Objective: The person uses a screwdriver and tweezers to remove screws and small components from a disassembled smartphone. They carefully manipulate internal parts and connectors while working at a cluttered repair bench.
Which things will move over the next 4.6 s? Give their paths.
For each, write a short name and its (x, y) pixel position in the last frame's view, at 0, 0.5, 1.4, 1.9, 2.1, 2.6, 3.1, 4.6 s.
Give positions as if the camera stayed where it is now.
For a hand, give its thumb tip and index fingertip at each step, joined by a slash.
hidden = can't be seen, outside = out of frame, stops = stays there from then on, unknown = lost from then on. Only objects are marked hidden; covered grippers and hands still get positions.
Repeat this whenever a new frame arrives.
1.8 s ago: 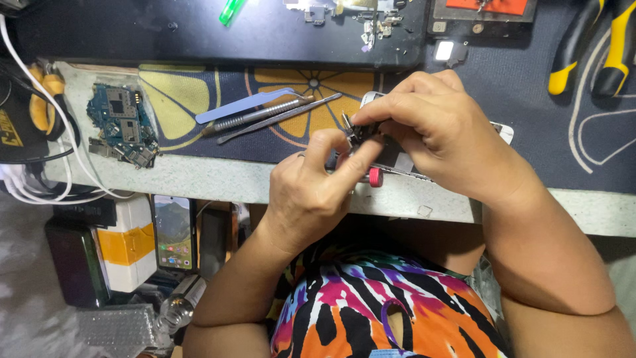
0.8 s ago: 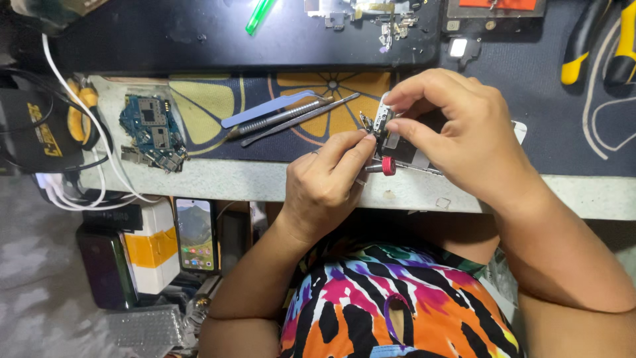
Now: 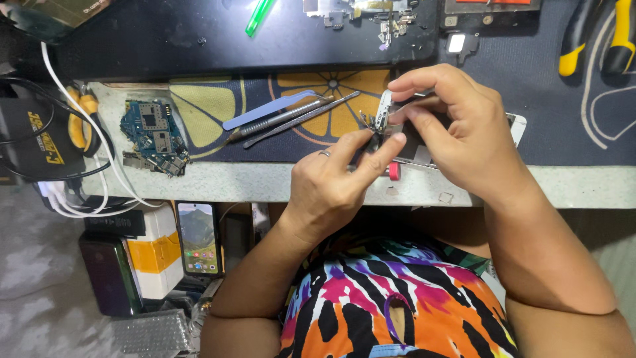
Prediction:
white-framed phone screen assembly: (442, 131) (449, 130) (448, 132) (449, 131) (450, 129) (451, 134) (449, 134) (463, 132)
red-capped precision screwdriver: (372, 172) (371, 170) (373, 169) (371, 170) (372, 167) (373, 168) (371, 169) (348, 147)
left hand: (367, 159)/(394, 140) (357, 162)/(379, 130) (360, 167)/(378, 130) (359, 163)/(380, 130) (369, 168)/(383, 135) (372, 164)/(384, 133) (367, 165)/(380, 135) (376, 173)/(364, 111)
right hand: (413, 108)/(400, 86) (401, 160)/(418, 108) (402, 160)/(413, 94) (401, 162)/(407, 106) (402, 162)/(407, 125) (400, 162)/(399, 139) (395, 168)/(401, 141) (399, 168)/(388, 143)

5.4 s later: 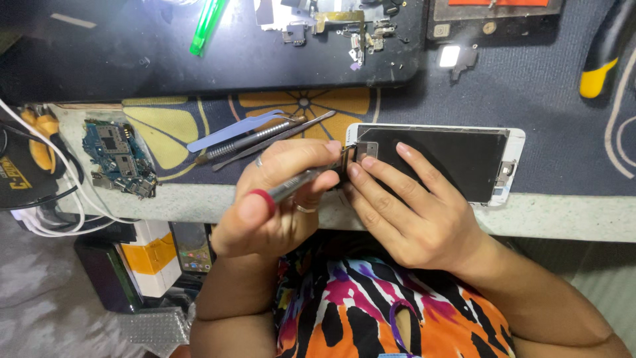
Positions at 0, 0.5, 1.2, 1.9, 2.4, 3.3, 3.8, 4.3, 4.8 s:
red-capped precision screwdriver: (296, 184) (320, 175) (337, 174) (348, 166) (343, 156) (337, 170) (347, 168) (318, 159) (290, 122)
left hand: (334, 170)/(291, 173) (347, 162)/(311, 181) (366, 158)/(336, 181) (365, 176)/(356, 181) (369, 155)/(344, 159) (359, 156)/(340, 176) (354, 170)/(358, 179) (340, 157)/(284, 160) (319, 126)/(236, 101)

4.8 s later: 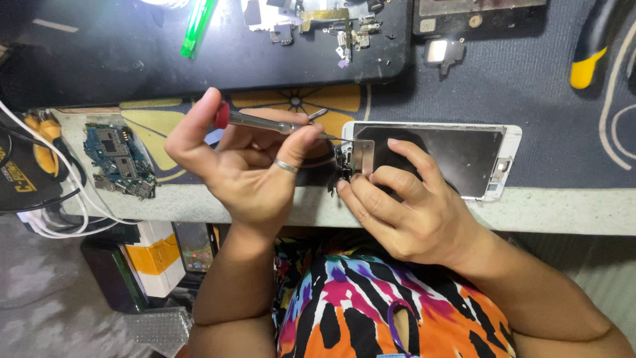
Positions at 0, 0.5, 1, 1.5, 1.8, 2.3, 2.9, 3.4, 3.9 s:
red-capped precision screwdriver: (276, 125) (272, 137) (286, 136) (295, 134) (293, 138) (280, 143) (333, 267) (345, 250) (349, 246)
left hand: (307, 129)/(221, 106) (299, 136)/(216, 121) (314, 136)/(232, 124) (323, 133)/(242, 121) (322, 137)/(236, 127) (315, 141)/(225, 121) (338, 229)/(345, 223) (346, 212)/(344, 194) (347, 205)/(351, 191)
right hand: (358, 206)/(341, 185) (358, 204)/(347, 194) (358, 205)/(347, 194) (370, 196)/(365, 187) (379, 209)/(363, 186) (394, 205)/(374, 188) (374, 191)/(375, 180) (375, 197)/(375, 183) (416, 205)/(447, 137)

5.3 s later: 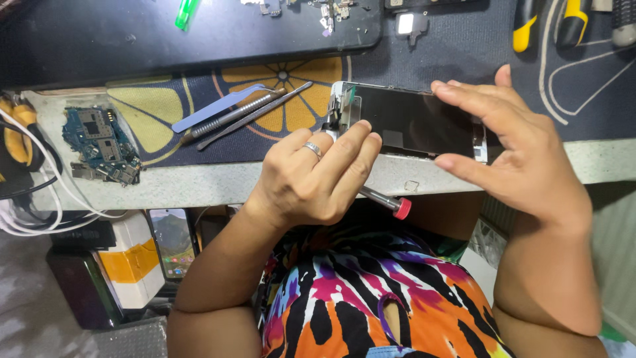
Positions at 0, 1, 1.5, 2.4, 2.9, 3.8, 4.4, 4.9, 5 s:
white-framed phone screen assembly: (409, 122) (402, 121) (410, 134) (389, 135) (389, 130) (399, 124) (394, 135) (417, 133) (435, 122)
red-capped precision screwdriver: (368, 193) (356, 191) (356, 203) (353, 203) (352, 200) (351, 191) (352, 194) stops
left hand: (360, 153)/(370, 131) (348, 162)/(359, 141) (347, 163)/(360, 145) (350, 164)/(358, 150) (351, 163)/(359, 147) (341, 155)/(354, 134) (346, 158)/(354, 138) (352, 136)/(361, 126) (352, 148)/(368, 128)
right hand: (441, 163)/(444, 93) (419, 164)/(443, 106) (431, 162)/(463, 150) (434, 149)/(433, 164) (432, 145)/(436, 160) (432, 148)/(500, 131) (439, 149)/(488, 137) (480, 123)/(561, 111) (479, 114)/(582, 91)

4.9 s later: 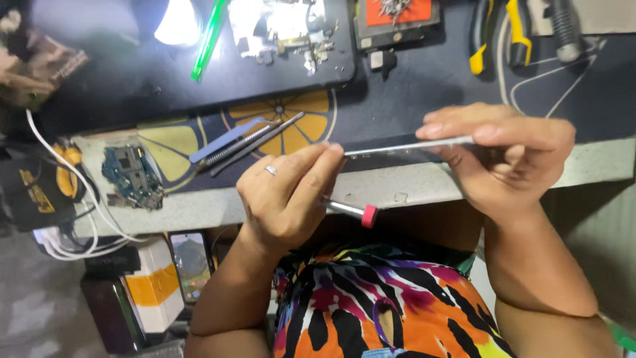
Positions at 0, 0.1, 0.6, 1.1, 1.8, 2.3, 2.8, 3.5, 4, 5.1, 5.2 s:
white-framed phone screen assembly: (383, 150) (395, 141) (389, 98) (346, 88) (348, 86) (362, 90) (373, 104) (353, 113) (351, 114) (355, 112) (358, 116)
red-capped precision screwdriver: (334, 205) (333, 207) (320, 188) (303, 166) (301, 169) (326, 172) (256, 158) (261, 145) (261, 145) (243, 169) (240, 180)
left hand: (330, 156)/(333, 147) (331, 166)/(339, 148) (340, 153)/(335, 138) (335, 154)/(335, 142) (334, 151)/(329, 109) (356, 160)/(347, 137) (272, 172)/(274, 156) (261, 149)/(268, 132) (266, 143)/(269, 135) (238, 185)/(248, 155) (239, 199)/(241, 163)
right hand: (439, 140)/(494, 125) (436, 132)/(503, 109) (399, 111)/(481, 53) (368, 112)/(385, 57) (389, 86)/(391, 60) (347, 152)/(391, 62) (363, 145)/(381, 52) (353, 152)/(356, 71) (352, 151)/(359, 76) (350, 158)/(359, 75) (351, 162)/(360, 80)

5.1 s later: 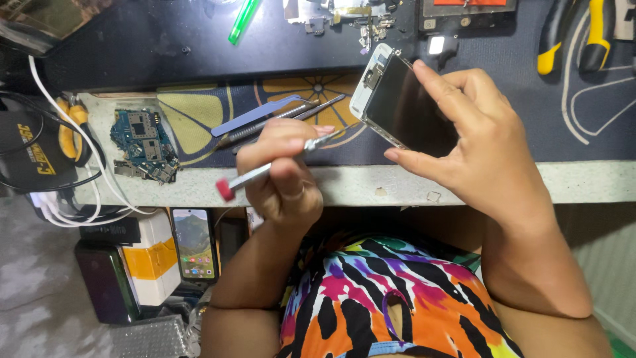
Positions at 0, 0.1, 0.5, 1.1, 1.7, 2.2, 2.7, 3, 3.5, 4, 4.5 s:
white-framed phone screen assembly: (405, 107) (408, 112) (414, 130) (420, 131) (444, 126) (458, 125) (441, 141) (432, 151) (429, 144) (439, 131) (442, 131)
red-capped precision screwdriver: (285, 159) (283, 171) (302, 162) (315, 167) (349, 175) (337, 162) (276, 159) (293, 155) (316, 127) (308, 123) (308, 123)
left hand: (284, 177)/(293, 145) (286, 194)/(287, 154) (309, 178)/(307, 149) (328, 186)/(323, 152) (389, 174)/(367, 148) (359, 169)/(346, 141) (291, 168)/(287, 141) (309, 154)/(302, 129) (314, 139)/(318, 110) (246, 140)/(251, 119) (238, 142)/(249, 125)
right hand: (391, 156)/(417, 67) (392, 160)/(417, 73) (420, 155)/(416, 119) (420, 153)/(415, 119) (443, 141)/(454, 120) (440, 132)/(468, 119) (435, 157)/(456, 149) (414, 185)/(425, 173) (405, 175)/(422, 169) (418, 165)/(427, 157) (380, 175)/(385, 153)

